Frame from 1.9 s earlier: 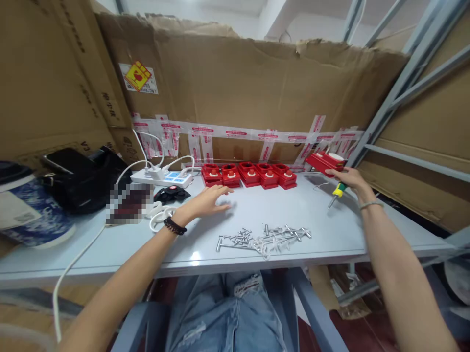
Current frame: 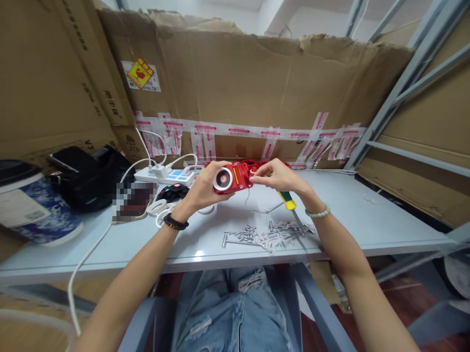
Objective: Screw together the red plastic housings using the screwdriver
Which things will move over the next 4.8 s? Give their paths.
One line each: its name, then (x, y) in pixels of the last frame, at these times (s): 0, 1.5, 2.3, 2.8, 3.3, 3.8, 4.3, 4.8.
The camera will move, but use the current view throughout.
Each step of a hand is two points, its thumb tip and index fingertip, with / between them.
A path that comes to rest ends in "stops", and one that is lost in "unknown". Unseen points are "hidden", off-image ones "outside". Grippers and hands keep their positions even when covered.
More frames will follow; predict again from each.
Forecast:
red plastic housing with white ring: (232, 178) (229, 186) (230, 187) (229, 187) (230, 188) (233, 202) (248, 199) (233, 201)
green and yellow screwdriver: (289, 201) (303, 209) (322, 232) (340, 253) (345, 249) (331, 213) (287, 173) (271, 185)
left hand: (233, 192)/(230, 166) (228, 199)/(232, 175) (227, 199)/(232, 177) (226, 200)/(231, 177) (227, 201)/(232, 177) (238, 216)/(242, 186) (253, 212)/(251, 185) (239, 213)/(241, 188)
right hand: (251, 181)/(256, 185) (276, 203)/(273, 202) (305, 215)/(302, 217) (297, 236)/(288, 224) (296, 238)/(290, 222) (287, 189)/(288, 181) (297, 134)/(295, 137) (267, 158)/(266, 155)

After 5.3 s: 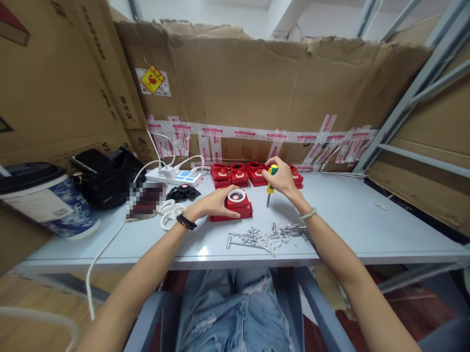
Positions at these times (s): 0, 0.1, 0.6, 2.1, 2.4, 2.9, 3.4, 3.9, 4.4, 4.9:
green and yellow screwdriver: (270, 187) (269, 186) (264, 187) (257, 189) stops
right hand: (265, 171)/(266, 168) (262, 172)/(266, 173) (262, 164)/(268, 170) (248, 166)/(264, 169) (247, 173)/(253, 171) (252, 176)/(248, 169) (251, 180)/(251, 174) (252, 174)/(253, 167) (255, 176)/(252, 169) (253, 174)/(255, 165)

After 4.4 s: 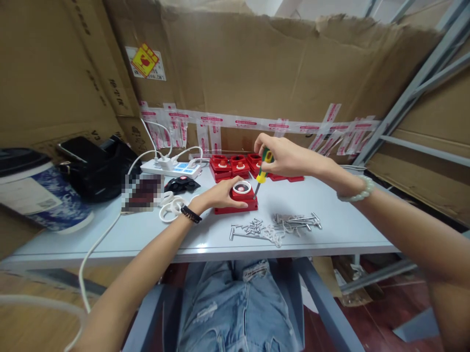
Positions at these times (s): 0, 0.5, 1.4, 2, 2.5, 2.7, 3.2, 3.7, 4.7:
green and yellow screwdriver: (262, 175) (262, 175) (264, 173) (281, 213) (282, 212) (281, 213) (282, 213) (284, 214) (262, 169)
right hand: (261, 163)/(257, 155) (258, 161)/(260, 151) (263, 161)/(256, 146) (254, 200)/(260, 200) (257, 199)/(258, 197) (255, 199)/(259, 199) (259, 197)/(258, 196) (254, 190)/(261, 194) (258, 137)/(258, 146)

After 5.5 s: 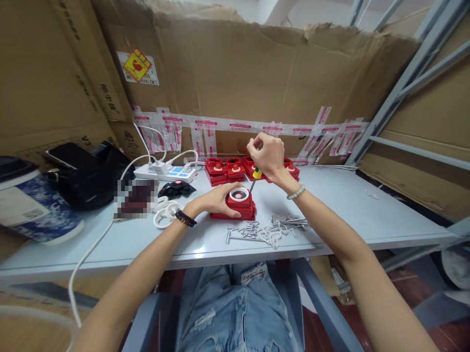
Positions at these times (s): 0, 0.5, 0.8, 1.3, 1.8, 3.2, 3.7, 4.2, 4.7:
right hand: (253, 141)/(253, 149) (251, 142)/(254, 144) (252, 150)/(260, 144) (251, 153)/(248, 148) (251, 156)/(253, 148) (257, 166)/(250, 157) (251, 164)/(251, 155) (254, 162)/(250, 152) (250, 166)/(248, 148)

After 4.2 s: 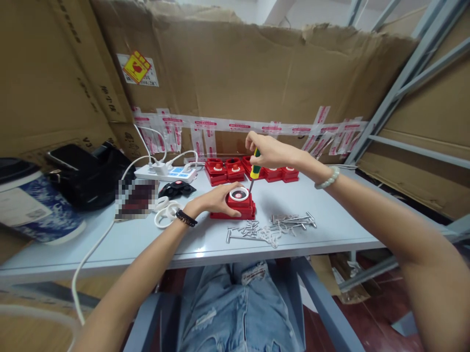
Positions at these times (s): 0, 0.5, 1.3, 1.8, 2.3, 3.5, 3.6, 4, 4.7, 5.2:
red plastic housing with white ring: (237, 203) (237, 203) (237, 203) (237, 204) (237, 203) (230, 196) stops
green and yellow screwdriver: (255, 171) (256, 171) (252, 170) (258, 162) (257, 184) (251, 174) (248, 175) (245, 180) (242, 180) (238, 183)
left hand: (240, 216)/(246, 190) (240, 216)/(246, 190) (240, 216)/(246, 190) (240, 216)/(245, 191) (250, 218)/(248, 199) (236, 185)/(232, 175) (235, 189)/(235, 176) (234, 196)/(234, 177) (235, 195)/(233, 181) (236, 194)/(240, 180)
right hand: (253, 161)/(249, 151) (250, 165)/(247, 147) (250, 162)/(249, 152) (258, 150)/(256, 134) (254, 172)/(255, 157) (251, 161)/(251, 146) (247, 162)/(246, 147) (245, 167)/(244, 152) (239, 165)/(235, 152) (229, 166)/(232, 166)

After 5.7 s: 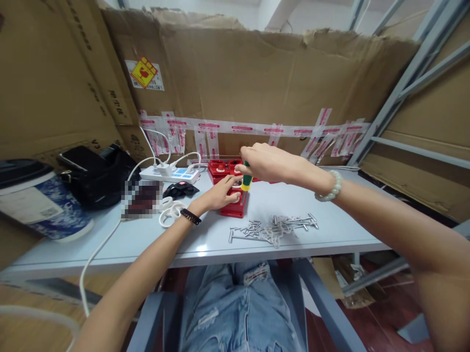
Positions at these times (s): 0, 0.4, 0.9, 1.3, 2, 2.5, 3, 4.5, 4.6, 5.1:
green and yellow screwdriver: (245, 182) (246, 182) (245, 181) (244, 181) (239, 180) (244, 180) (244, 180) (239, 180) (240, 180) (252, 170)
right hand: (240, 172)/(248, 170) (239, 169)/(239, 165) (238, 169)/(233, 160) (239, 172)/(233, 161) (233, 173)/(240, 165) (238, 168)/(239, 165) (239, 172)/(240, 164) (233, 175)/(239, 166) (235, 174)/(240, 166) (248, 160)/(253, 157)

